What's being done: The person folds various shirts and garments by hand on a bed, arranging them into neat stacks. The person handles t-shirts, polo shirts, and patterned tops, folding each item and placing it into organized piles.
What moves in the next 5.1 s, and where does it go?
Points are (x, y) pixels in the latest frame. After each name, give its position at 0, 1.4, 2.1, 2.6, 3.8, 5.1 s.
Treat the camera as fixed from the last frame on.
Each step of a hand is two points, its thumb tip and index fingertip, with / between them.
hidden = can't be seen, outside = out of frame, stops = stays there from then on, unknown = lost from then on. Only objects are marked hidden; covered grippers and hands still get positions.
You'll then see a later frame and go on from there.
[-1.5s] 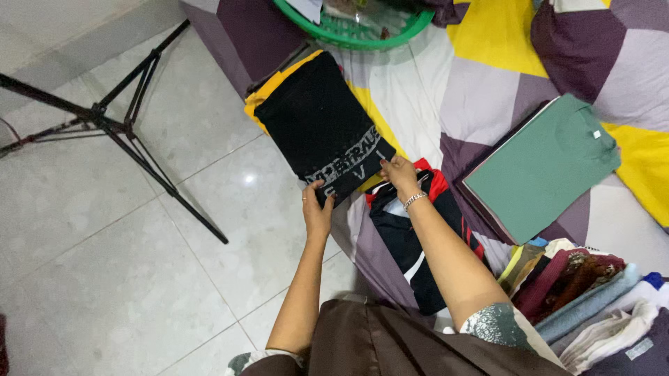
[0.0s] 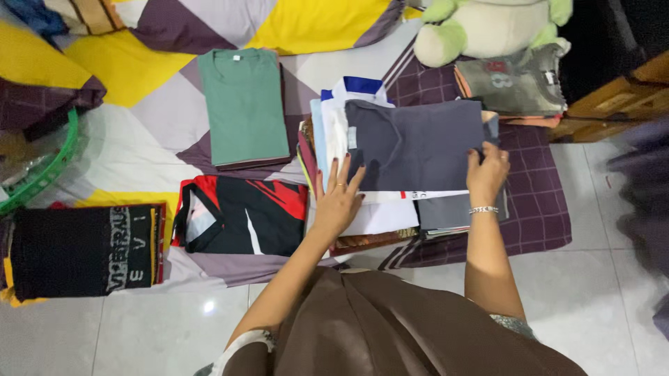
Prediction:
dark gray V-neck shirt: (416, 146) (257, 183) (146, 266) (51, 263) (71, 267) (69, 259)
left hand: (362, 198)/(362, 169) (228, 182)/(233, 162) (118, 297)/(112, 278) outside (154, 297)/(147, 292) (140, 243)/(111, 238)
right hand: (470, 152)/(483, 143) (296, 149)/(276, 127) (193, 237)/(183, 224) (138, 248)/(142, 244) (165, 215)/(171, 214) (188, 228)/(183, 225)

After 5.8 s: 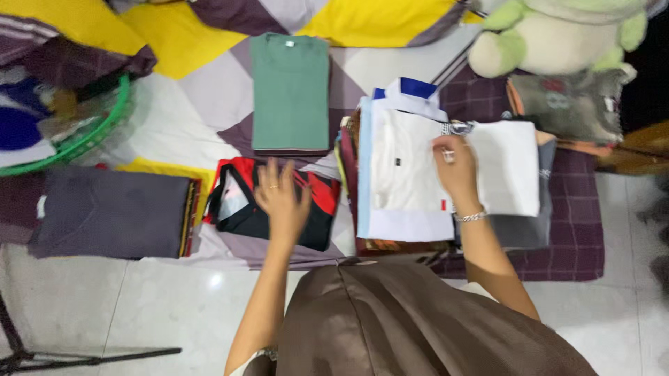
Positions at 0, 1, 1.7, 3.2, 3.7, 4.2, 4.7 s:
white T-shirt with crest logo: (455, 167) (491, 140) (244, 186) (123, 216) (127, 218) (116, 213) (116, 213)
left hand: (310, 187)/(289, 163) (431, 240)/(437, 231) (213, 223)/(227, 194) (64, 248)/(52, 244) (73, 253)/(55, 253) (123, 229)/(84, 231) (173, 225)/(153, 200)
right hand: (438, 150)/(438, 144) (546, 125)/(558, 102) (302, 174)/(282, 136) (188, 206)/(190, 202) (190, 207)/(193, 208) (210, 199)/(215, 203) (291, 205)/(291, 194)

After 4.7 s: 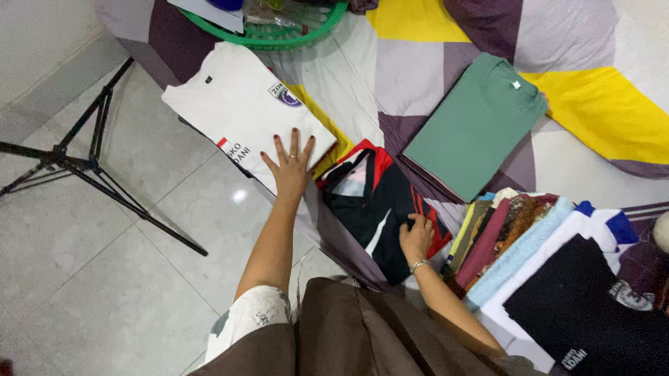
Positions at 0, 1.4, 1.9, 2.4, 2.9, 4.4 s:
black T-shirt with crest logo: (591, 308) (591, 308) (576, 307) (619, 312) (502, 187) (261, 131)
left hand: (306, 170)/(311, 138) (471, 253)/(481, 239) (536, 294)/(545, 269) (537, 282)/(526, 271) (409, 238)/(468, 253) (237, 156)/(232, 151)
right hand: (404, 225)/(412, 216) (504, 262)/(510, 247) (650, 355)/outside outside (585, 209)/(586, 179) (307, 172)/(310, 176)

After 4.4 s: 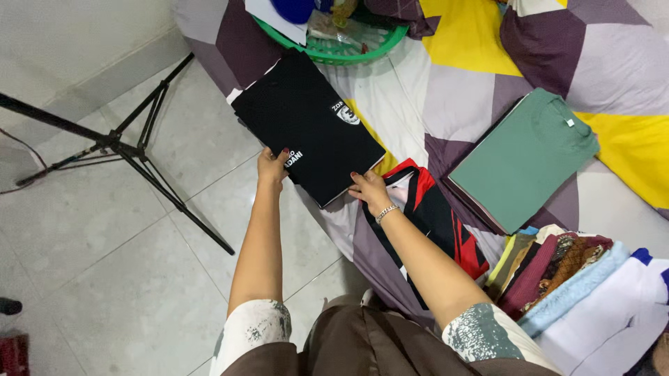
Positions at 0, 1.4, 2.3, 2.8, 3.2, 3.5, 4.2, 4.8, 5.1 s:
left hand: (287, 150)/(282, 144) (565, 313)/(598, 286) (593, 341)/(614, 320) (597, 344)/(616, 323) (598, 348)/(621, 326) (610, 352)/(627, 331) outside outside outside
right hand: (352, 173)/(354, 177) outside outside outside outside outside outside outside outside

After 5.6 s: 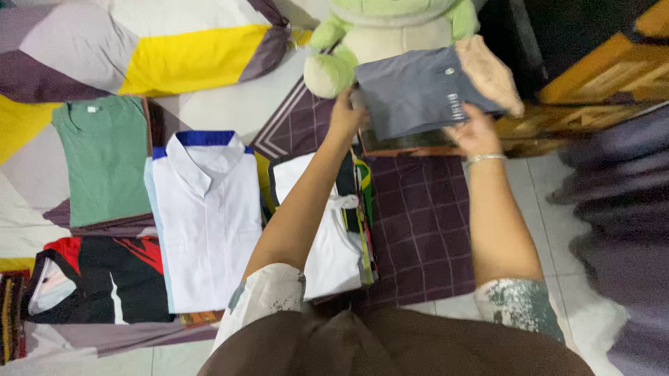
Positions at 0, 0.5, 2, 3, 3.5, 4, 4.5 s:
gray shirt with peach collar: (431, 89) (407, 112) stops
bunch of folded shirts with small white top: (326, 225) (326, 225) (335, 197) (331, 197) (329, 211) (319, 197) (322, 207)
left hand: (368, 108)/(355, 82) (303, 219)/(291, 206) (286, 258)/(291, 246) (309, 258)/(312, 250) (319, 271)/(314, 266) (312, 280)/(310, 276) (319, 267)/(312, 270)
right hand: (464, 103)/(457, 101) (357, 188)/(354, 179) (362, 247)/(361, 242) (353, 252)/(339, 240) (342, 282)/(332, 257) (362, 226)/(355, 196) (346, 260)/(334, 239)

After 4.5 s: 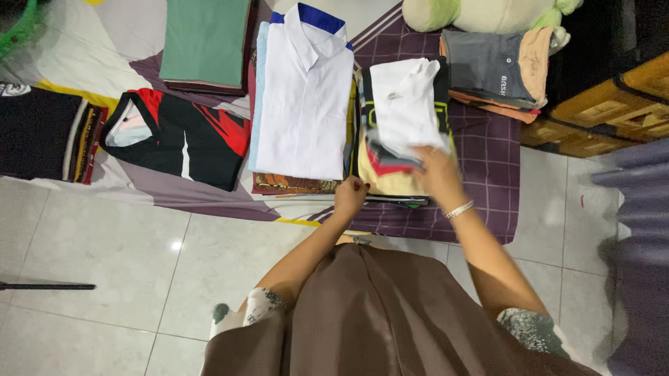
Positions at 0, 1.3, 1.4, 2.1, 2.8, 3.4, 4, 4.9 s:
bunch of folded shirts with small white top: (406, 115) (422, 89) (419, 88) (417, 105) (417, 108) (413, 123) (418, 136) (418, 136)
left hand: (367, 185)/(360, 186) (365, 185)/(354, 184) (366, 184)/(357, 182) (393, 150)/(391, 152) (370, 182)/(369, 176) (370, 163)/(381, 172) (386, 183)/(366, 170) (292, 133)/(269, 135)
right hand: (410, 170)/(408, 145) (450, 113)/(465, 86) (441, 124)/(456, 94) (419, 164)/(441, 133) (424, 156)/(439, 130) (425, 150)/(424, 146) (438, 165)/(435, 162) (420, 176)/(422, 164)

